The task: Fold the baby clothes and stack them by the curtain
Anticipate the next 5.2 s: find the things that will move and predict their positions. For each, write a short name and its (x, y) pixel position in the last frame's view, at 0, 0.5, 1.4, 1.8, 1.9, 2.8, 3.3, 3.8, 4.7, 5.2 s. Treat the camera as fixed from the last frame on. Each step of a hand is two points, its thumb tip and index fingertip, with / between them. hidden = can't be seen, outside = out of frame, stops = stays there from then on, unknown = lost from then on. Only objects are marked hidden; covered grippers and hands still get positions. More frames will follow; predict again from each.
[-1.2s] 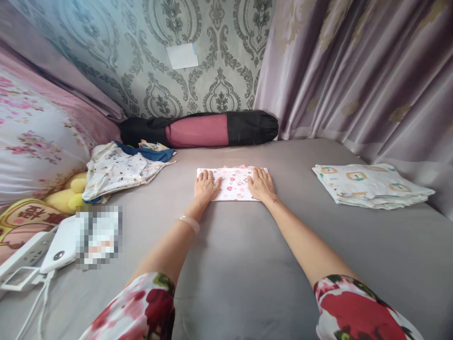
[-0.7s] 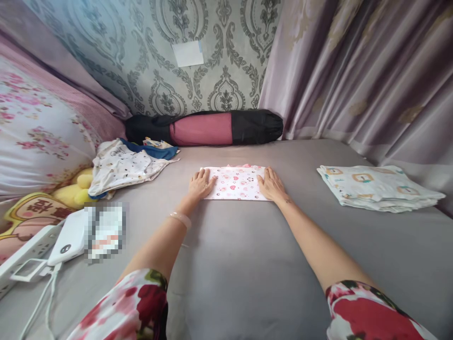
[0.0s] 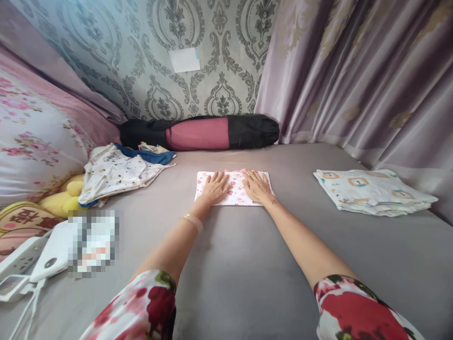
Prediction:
left hand: (231, 184)/(229, 175) (232, 185)/(230, 177) (214, 191)/(212, 182) (199, 189)/(198, 182) (195, 187)/(194, 182) (193, 190)/(192, 186) (188, 189)/(190, 183) (189, 188)/(192, 183) (211, 197)/(213, 187) (210, 198)/(213, 187)
right hand: (244, 181)/(243, 173) (240, 181)/(240, 173) (227, 183)/(229, 174) (225, 182)/(227, 173) (220, 181)/(223, 172) (206, 183)/(209, 174) (198, 180)/(199, 173) (197, 184)/(198, 176) (215, 184)/(217, 175) (224, 182)/(227, 173)

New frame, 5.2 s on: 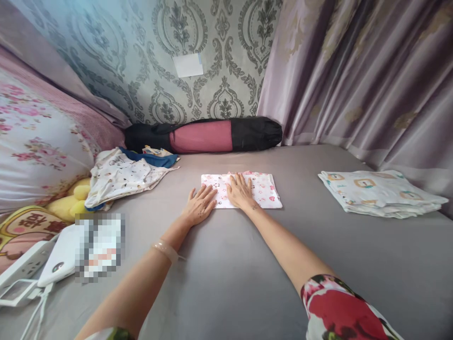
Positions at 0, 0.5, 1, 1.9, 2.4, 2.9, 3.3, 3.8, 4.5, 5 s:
white baby garment with pink print and pink collar: (239, 191) (239, 191) (239, 191) (239, 191) (239, 191) (239, 191) (240, 190) (240, 192) (239, 185) (244, 172)
right hand: (228, 185)/(231, 176) (232, 186)/(234, 177) (242, 185)/(247, 176) (251, 184)/(256, 175) (258, 184)/(263, 176) (260, 178)/(261, 180) (260, 179)/(261, 177) (260, 179)/(261, 173) (271, 172)/(269, 170) (284, 167)/(276, 164)

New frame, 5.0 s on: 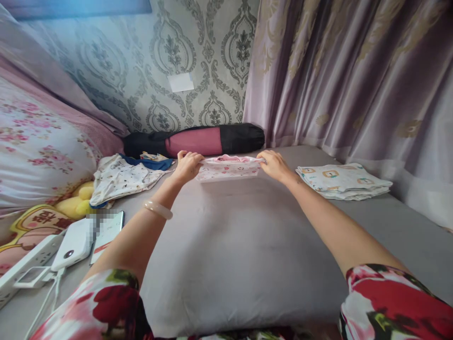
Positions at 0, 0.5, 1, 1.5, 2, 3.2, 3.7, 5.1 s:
white baby garment with pink print and pink collar: (229, 168) (231, 194) stops
left hand: (200, 164)/(204, 162) (196, 207)/(208, 202) (186, 217)/(204, 207) (223, 195)/(226, 187) (232, 193)/(231, 185) (231, 190)/(228, 180) (230, 191)/(225, 184) (212, 193)/(210, 187)
right hand: (262, 162)/(256, 161) (269, 201)/(260, 200) (273, 208)/(260, 206) (239, 192)/(235, 183) (235, 194)/(232, 185) (239, 190)/(238, 180) (240, 190)/(241, 182) (250, 188)/(252, 182)

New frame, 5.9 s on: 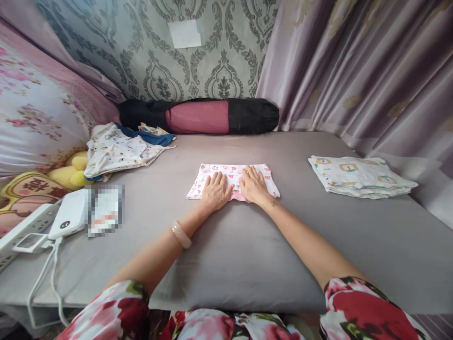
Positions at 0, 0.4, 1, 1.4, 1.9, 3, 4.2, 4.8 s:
left hand: (230, 185)/(225, 175) (228, 186)/(223, 176) (206, 181)/(208, 176) (200, 180)/(203, 174) (193, 181)/(198, 175) (187, 179)/(191, 172) (219, 187)/(220, 178) (224, 190)/(222, 179)
right hand: (242, 179)/(244, 170) (240, 179)/(242, 171) (227, 178)/(232, 169) (216, 178)/(221, 168) (210, 176)/(215, 168) (197, 175)/(200, 166) (226, 181)/(226, 171) (235, 177)/(236, 168)

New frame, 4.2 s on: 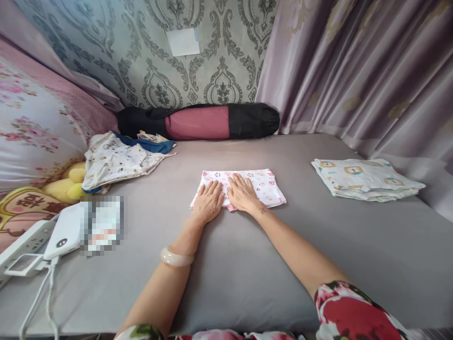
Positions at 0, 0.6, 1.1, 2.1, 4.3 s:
right hand: (229, 189)/(229, 178) (239, 184)/(238, 175) (248, 181)/(250, 173) (252, 180)/(260, 173) (270, 186)/(274, 184)

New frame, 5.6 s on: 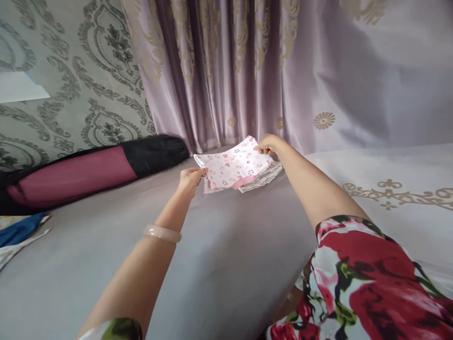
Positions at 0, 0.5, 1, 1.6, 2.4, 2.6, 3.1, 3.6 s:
white baby garment with pink print and pink collar: (231, 166) (250, 156) (251, 162) (249, 168) stops
left hand: (209, 169)/(206, 172) (232, 164)/(228, 168) (232, 171)/(228, 175) (210, 184)/(209, 185) (147, 234)/(148, 222) (148, 234)/(148, 223) (149, 232)/(149, 222) (149, 230)/(151, 220)

